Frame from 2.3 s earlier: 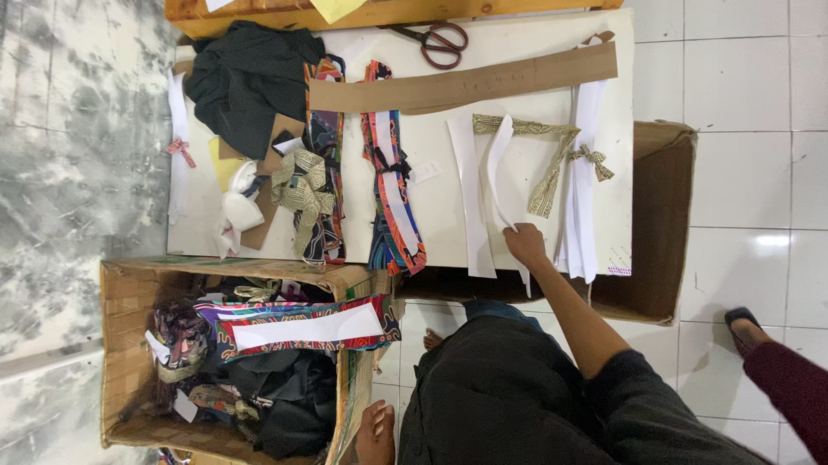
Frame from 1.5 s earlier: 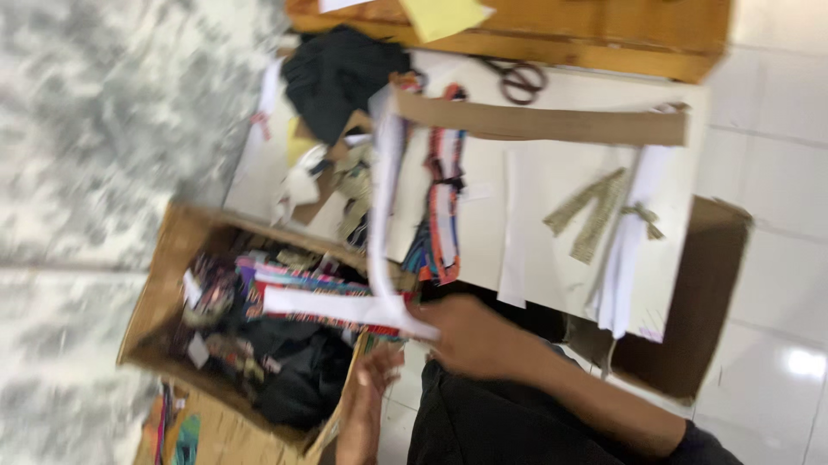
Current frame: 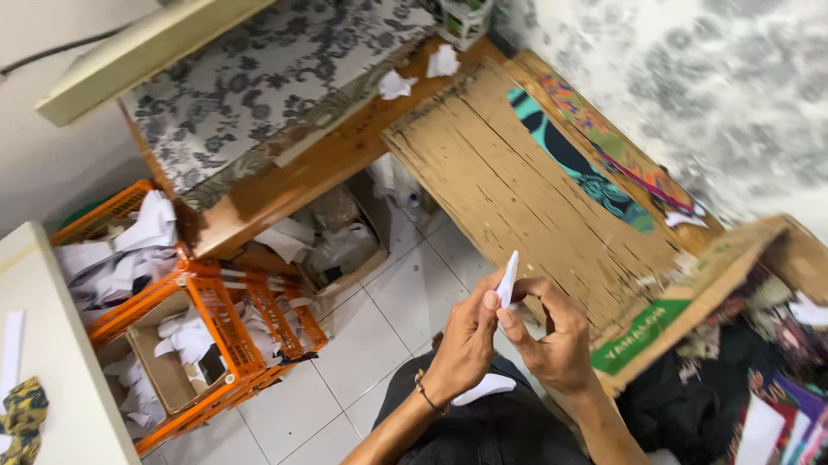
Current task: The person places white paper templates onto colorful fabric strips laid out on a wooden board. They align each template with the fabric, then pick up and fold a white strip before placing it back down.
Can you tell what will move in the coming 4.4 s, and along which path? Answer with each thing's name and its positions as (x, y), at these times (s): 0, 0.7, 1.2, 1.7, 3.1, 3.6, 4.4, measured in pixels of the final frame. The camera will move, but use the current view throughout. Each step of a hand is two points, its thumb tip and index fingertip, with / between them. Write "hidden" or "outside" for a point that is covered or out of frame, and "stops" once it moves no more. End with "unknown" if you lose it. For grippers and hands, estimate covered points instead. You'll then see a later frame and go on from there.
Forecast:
white paper template strip: (505, 287) (520, 170) (536, 130) (534, 72) (469, 82) (631, 70) (412, 103)
white paper template strip: hidden hidden hidden hidden hidden (362, 99) (320, 125)
left hand: (495, 293)/(516, 269) (508, 169)/(532, 169) (525, 133)/(547, 142) (524, 64)/(543, 81) (438, 37)/(449, 33) (320, 80)/(322, 91) (392, 103)/(391, 117)
right hand: (501, 311)/(511, 287) (518, 180)/(517, 178) (534, 129)/(536, 131) (531, 75)/(534, 73) (524, 95)/(519, 107) (668, 57)/(678, 44) (403, 112)/(407, 122)

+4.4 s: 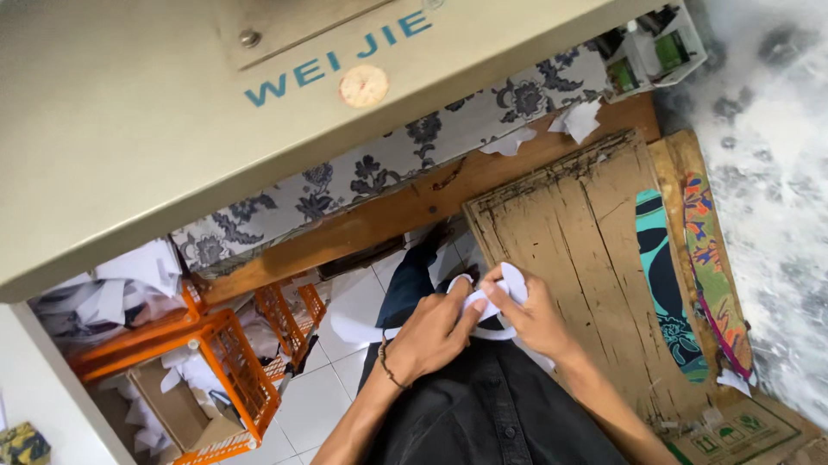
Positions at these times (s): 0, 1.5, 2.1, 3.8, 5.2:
white paper template strip: (505, 291) (543, 290) (526, 252) (449, 171) (388, 169)
white paper template strip: (369, 332) (446, 191) stops
left hand: (482, 305)/(468, 302) (549, 330)/(548, 248) (443, 273)/(437, 274) (425, 210)/(417, 191) (388, 193)/(381, 179)
right hand: (485, 288)/(484, 292) (582, 269)/(566, 277) (633, 225)/(604, 235) (510, 322)/(511, 321) (492, 322)/(493, 320)

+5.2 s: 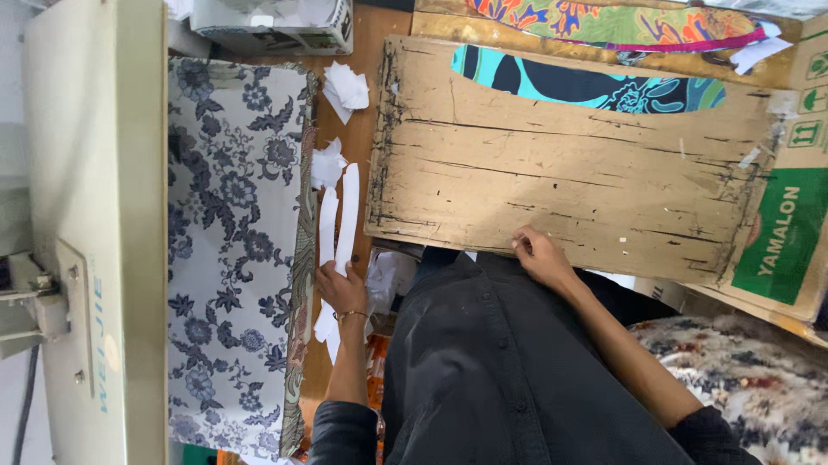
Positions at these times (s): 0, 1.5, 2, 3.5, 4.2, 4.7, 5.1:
white paper template strip: (327, 252) (523, 210) (591, 160) (611, 67) (608, 67) (602, 71) (612, 52)
left hand: (347, 262)/(334, 261) (481, 249)/(476, 252) (486, 154)/(478, 159) (488, 58)/(484, 64) (494, 52)/(489, 58) (492, 55)/(482, 61) (488, 59)/(480, 65)
right hand: (515, 243)/(517, 237) (526, 192)/(515, 201) (648, 168)/(654, 162) (701, 80)/(703, 85) (702, 87)/(707, 90) (699, 89)/(707, 89) (663, 53)/(673, 35)

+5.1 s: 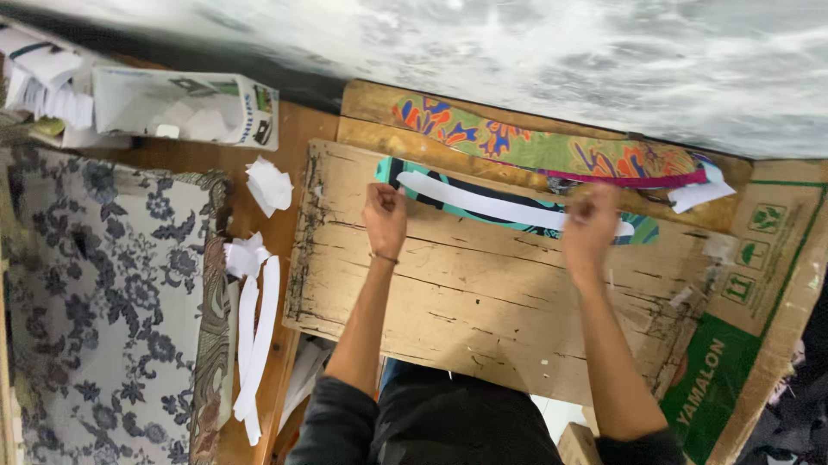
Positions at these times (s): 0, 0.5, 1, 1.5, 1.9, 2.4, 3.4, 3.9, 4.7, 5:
green and orange patterned fabric strip: (546, 149) (546, 149) (546, 149) (546, 149) (546, 149) (547, 148) (568, 147) (670, 204) (465, 257) (445, 273)
left hand: (401, 190)/(393, 194) (408, 296)/(400, 291) (400, 272)/(392, 266) (423, 277)/(417, 272) (422, 195)/(411, 188) (426, 130)/(420, 133) (412, 126)/(408, 111) (675, 195)/(670, 184) (389, 170)/(386, 152) (350, 221)/(354, 218)
right hand: (577, 204)/(585, 192) (409, 138)/(408, 113) (417, 140)/(421, 111) (423, 122)/(425, 120) (440, 126)/(438, 122) (453, 126)/(455, 123) (514, 125)/(518, 118) (728, 241)/(767, 222) (587, 357)/(595, 351) (564, 317)/(559, 315)

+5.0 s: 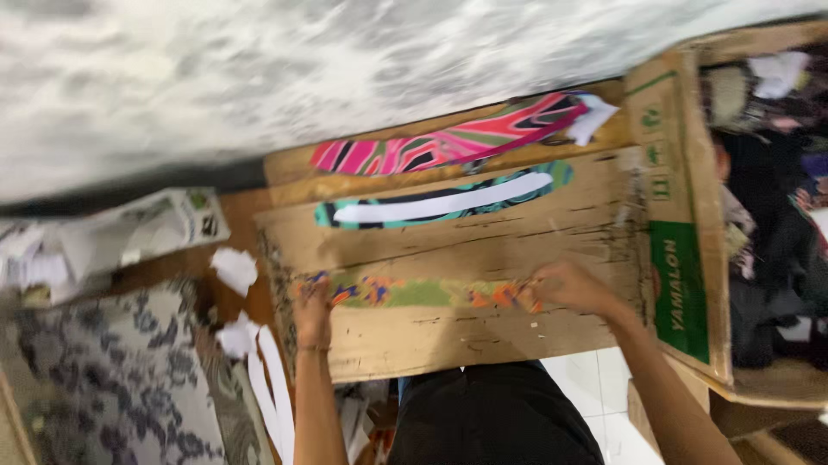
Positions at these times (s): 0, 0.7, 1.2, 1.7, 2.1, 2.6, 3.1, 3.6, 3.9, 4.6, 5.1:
white paper template strip: (277, 387) (277, 387) (277, 387) (277, 387) (277, 387) (277, 387) (277, 387) (277, 387) (280, 409) (279, 410) (282, 401)
green and orange patterned fabric strip: (420, 293) (451, 231) (454, 226) (453, 225) (446, 228) stops
left hand: (320, 280)/(326, 276) (334, 245)/(334, 247) (335, 236)/(330, 239) (331, 233)/(326, 240) (324, 232)/(313, 239) (287, 402)/(279, 409) (292, 404)/(276, 405) (284, 413)/(272, 414) (280, 417)/(272, 420) (284, 428)/(278, 423) (287, 407)/(269, 404)
right hand: (534, 293)/(532, 291) (566, 207)/(568, 207) (574, 196)/(577, 199) (570, 197)/(577, 199) (574, 201)/(586, 198) (553, 346)/(563, 339) (524, 356)/(533, 350) (532, 369)/(543, 360) (529, 364)/(537, 354) (391, 415)/(397, 407) (415, 408)/(420, 396)

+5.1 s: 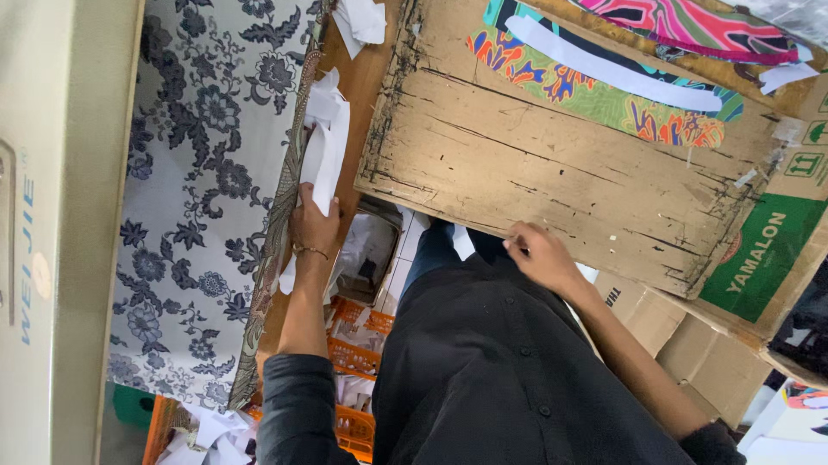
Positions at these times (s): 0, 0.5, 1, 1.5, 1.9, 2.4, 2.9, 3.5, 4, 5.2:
white paper template strip: (323, 194) (327, 198) (344, 192) (337, 194) (333, 184) (340, 162) (338, 148) (369, 178) (549, 174) (599, 113)
left hand: (334, 199)/(314, 187) (343, 201)/(320, 187) (340, 194)/(322, 176) (348, 197)/(332, 187) (338, 190)/(326, 175) (333, 168)/(335, 144) (333, 160)/(333, 150) (369, 199)/(370, 198) (513, 185)/(499, 184) (525, 54)/(517, 53)
right hand: (506, 245)/(511, 238) (525, 241)/(529, 231) (520, 247)/(526, 240) (517, 249)/(522, 241) (513, 252)/(521, 244) (515, 254)/(522, 246) (524, 259)/(532, 255) (474, 240)/(468, 225) (609, 153)/(603, 157) (699, 127)/(701, 132)

